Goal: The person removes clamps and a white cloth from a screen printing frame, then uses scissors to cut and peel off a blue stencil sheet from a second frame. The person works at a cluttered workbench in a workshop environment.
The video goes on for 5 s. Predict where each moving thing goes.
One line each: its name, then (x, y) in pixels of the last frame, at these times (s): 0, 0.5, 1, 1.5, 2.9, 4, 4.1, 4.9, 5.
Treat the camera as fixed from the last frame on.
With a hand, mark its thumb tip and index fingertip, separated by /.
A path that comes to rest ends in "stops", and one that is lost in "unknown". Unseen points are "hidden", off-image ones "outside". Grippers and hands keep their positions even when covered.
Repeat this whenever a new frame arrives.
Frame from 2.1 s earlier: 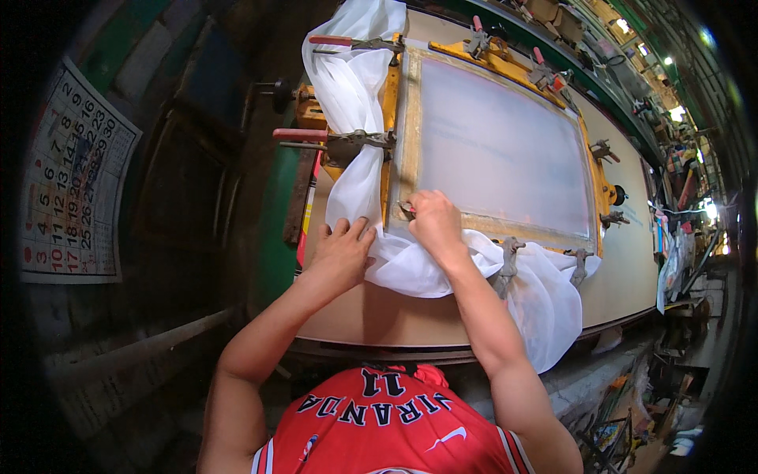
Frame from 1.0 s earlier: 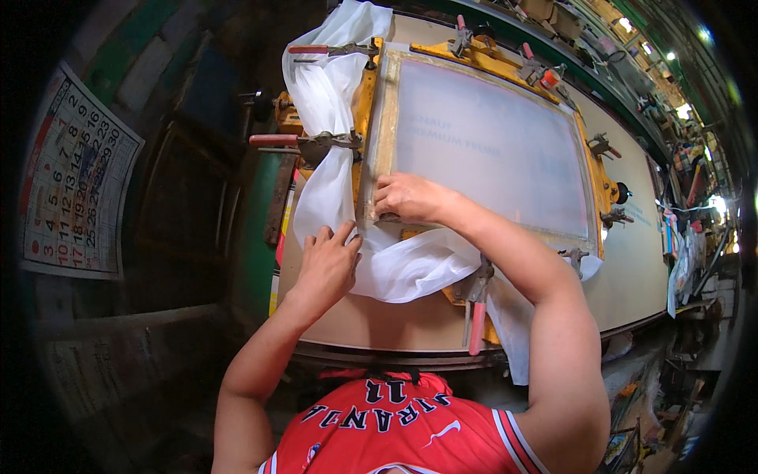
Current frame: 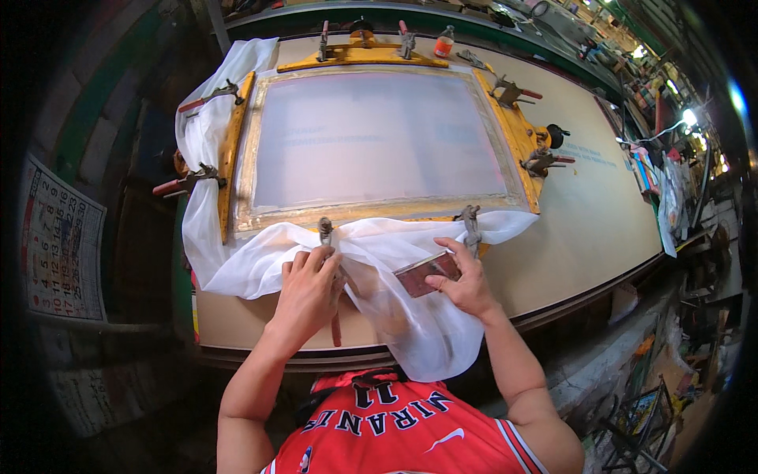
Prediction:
small brown rectangular scraper: (428, 274) (430, 298) (439, 307) (535, 278) (472, 209) (514, 276) (519, 276) (516, 291) (516, 291)
left hand: (338, 285)/(339, 257) (345, 312)/(345, 288) (325, 322)/(336, 297) (392, 309)/(396, 286) (436, 266)/(430, 247) (475, 302)/(486, 288) (477, 304)/(485, 291) (369, 370)/(369, 365) (369, 370)/(367, 364)
right hand: (429, 279)/(436, 242) (435, 292)/(442, 263) (450, 302)/(463, 272) (541, 279)/(550, 264) (471, 207)/(470, 207) (520, 277)/(521, 269) (520, 281)/(520, 274) (474, 345)/(471, 342) (485, 329)/(483, 324)

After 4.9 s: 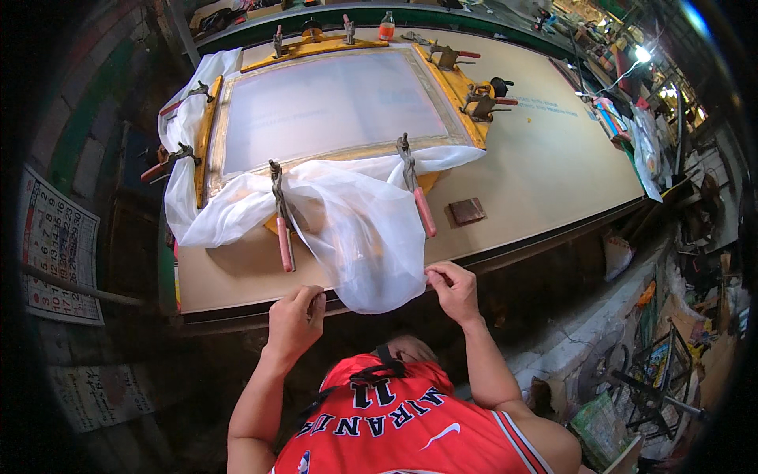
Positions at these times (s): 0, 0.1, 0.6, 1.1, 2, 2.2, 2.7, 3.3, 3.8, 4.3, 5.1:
small brown rectangular scraper: (465, 212) (465, 212) (463, 211) (465, 201) (203, 344) (167, 349) (101, 326) (98, 251) (119, 174) (152, 84) (202, 37)
left hand: (321, 298)/(319, 292) (321, 298)/(318, 292) (380, 258)/(378, 249) (386, 255)/(382, 243) (207, 379)/(199, 371) (180, 379)/(174, 372) (114, 333)/(110, 326) (89, 267)/(88, 259) (100, 192)/(101, 185) (138, 95)/(141, 90) (197, 33)/(201, 31)
right hand: (431, 272)/(429, 270) (445, 260)/(442, 255) (471, 229)/(461, 214) (470, 221)/(469, 193) (238, 358)/(216, 320) (197, 358)/(180, 327) (119, 336)/(117, 319) (108, 262)/(118, 248) (126, 182)/(136, 176) (154, 94)/(165, 91) (201, 46)/(210, 46)

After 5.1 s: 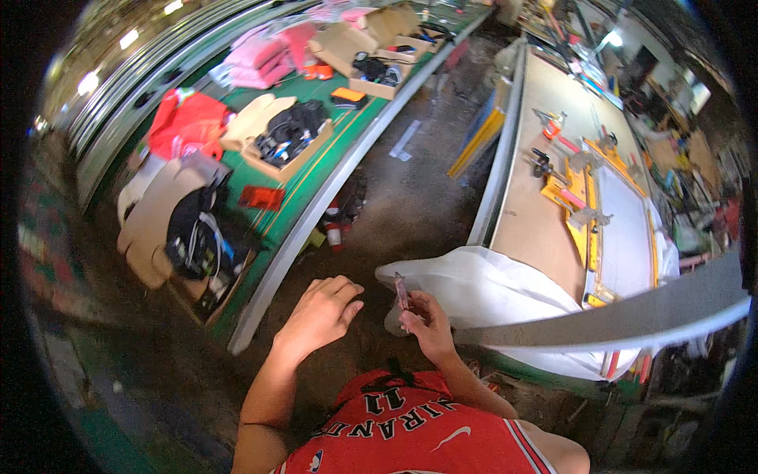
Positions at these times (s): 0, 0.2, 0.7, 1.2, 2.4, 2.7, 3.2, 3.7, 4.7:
small brown rectangular scraper: (403, 299) (426, 253) (498, 202) (514, 134) (529, 131) (528, 135) (532, 137) (535, 131) (535, 131)
left hand: (359, 306)/(360, 291) (386, 247)/(390, 234) (466, 162)/(472, 159) (494, 106)/(499, 106) (535, 132)/(550, 135) (537, 140)/(551, 143) (541, 134)/(546, 138) (529, 119)/(537, 123) (487, 103)/(488, 107)
right hand: (402, 314)/(407, 295) (423, 270)/(428, 260) (488, 212)/(492, 216) (506, 138)/(513, 148) (517, 136)/(527, 139) (515, 139)/(526, 143) (521, 142)/(530, 144) (524, 120)/(529, 118) (520, 111)/(524, 110)

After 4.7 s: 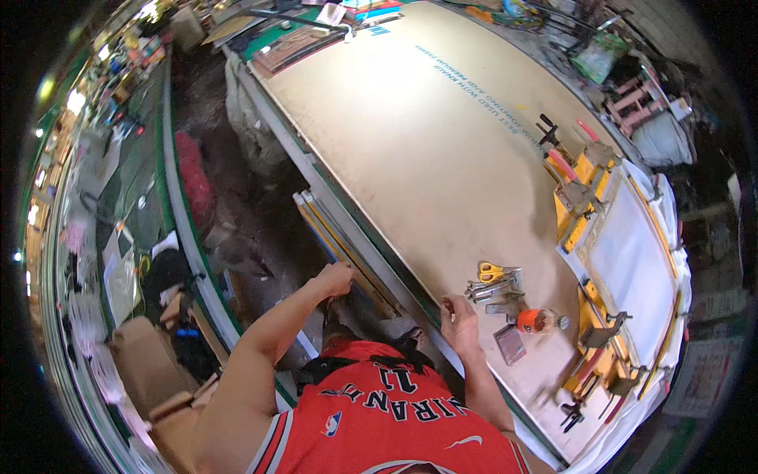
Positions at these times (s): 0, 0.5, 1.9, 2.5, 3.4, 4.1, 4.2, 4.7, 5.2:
yellow frame with blue stencil screen: (341, 263) (344, 258) (311, 178) (351, 99) (388, 115) (405, 109) stops
left hand: (349, 282)/(353, 276) (335, 263)/(351, 256) (293, 114)/(326, 93) (286, 51)/(285, 23) (316, 90)/(319, 99) (340, 91)/(345, 96) (340, 92)/(343, 97) (349, 101)/(355, 90) (361, 157)/(366, 155)
right hand: (446, 307)/(448, 298) (381, 304)/(388, 297) (366, 275)/(380, 275) (392, 251)/(390, 244) (388, 257)/(424, 244) (401, 225)/(427, 222) (399, 222)/(424, 219) (394, 221)/(410, 221) (409, 262)/(416, 265)

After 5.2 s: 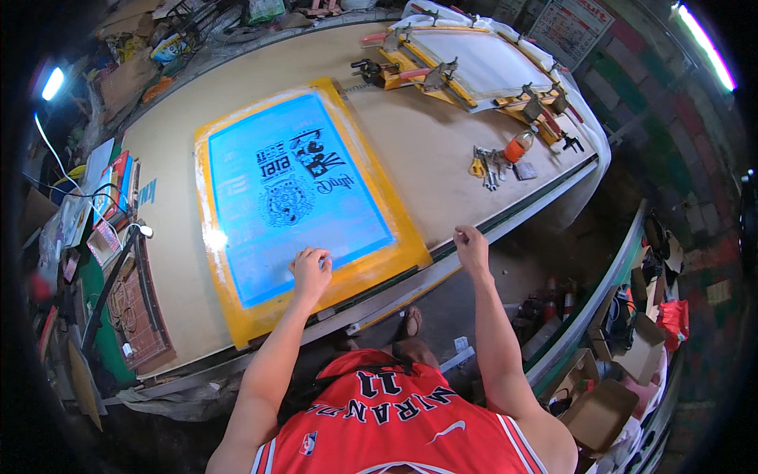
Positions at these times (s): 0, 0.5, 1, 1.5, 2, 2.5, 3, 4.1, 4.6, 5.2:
yellow-handled scissors: (476, 165) (476, 165) (475, 164) (474, 175) (458, 193) (352, 275) (340, 278) (341, 283) (328, 252) (315, 206)
left hand: (329, 262)/(328, 257) (396, 262)/(395, 258) (416, 249)/(413, 245) (409, 256)/(408, 251) (373, 265)/(370, 259) (310, 276)/(306, 262) (314, 285)/(309, 264) (314, 285)/(307, 267) (314, 285)/(308, 264) (314, 285)/(302, 260)
right hand: (456, 235)/(457, 230) (458, 216)/(456, 210) (461, 185)/(462, 171) (464, 186)/(466, 183) (451, 204)/(445, 202) (360, 271)/(361, 281) (354, 264)/(363, 282) (355, 289)/(355, 300) (339, 269)/(341, 270) (327, 223)/(330, 231)

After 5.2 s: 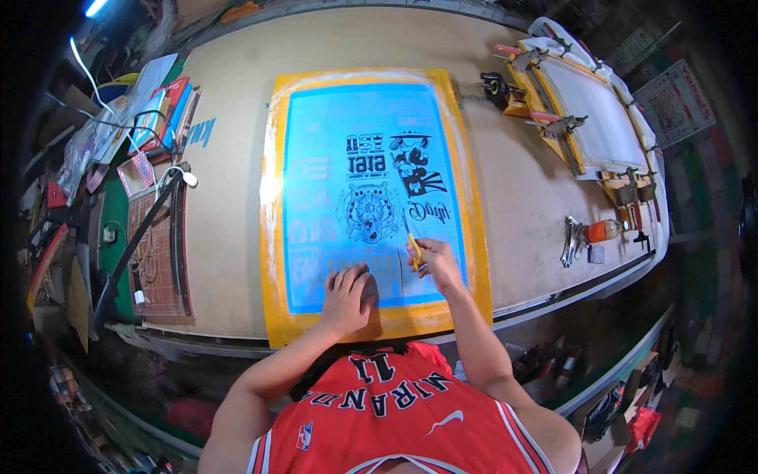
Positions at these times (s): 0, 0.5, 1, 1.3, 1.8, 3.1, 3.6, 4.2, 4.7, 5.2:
yellow-handled scissors: (412, 243) (405, 269) (397, 235) (384, 171) (371, 102) (414, 288) (417, 289) (422, 300) (405, 303) (386, 300)
left hand: (369, 302)/(367, 275) (370, 302)/(368, 275) (371, 303)/(368, 276) (372, 304)/(368, 278) (375, 311)/(369, 286) (388, 282)/(399, 277) (385, 279)/(391, 280) (384, 276)/(391, 282) (382, 277)/(389, 282) (392, 276)/(396, 281)
right hand: (409, 250)/(406, 254) (402, 274)/(400, 277) (389, 234)/(392, 235) (376, 168)/(381, 176) (365, 100)/(368, 109) (435, 277)/(422, 277) (435, 291)/(421, 282) (430, 310)/(428, 299) (408, 312)/(408, 298) (393, 311)/(388, 292)

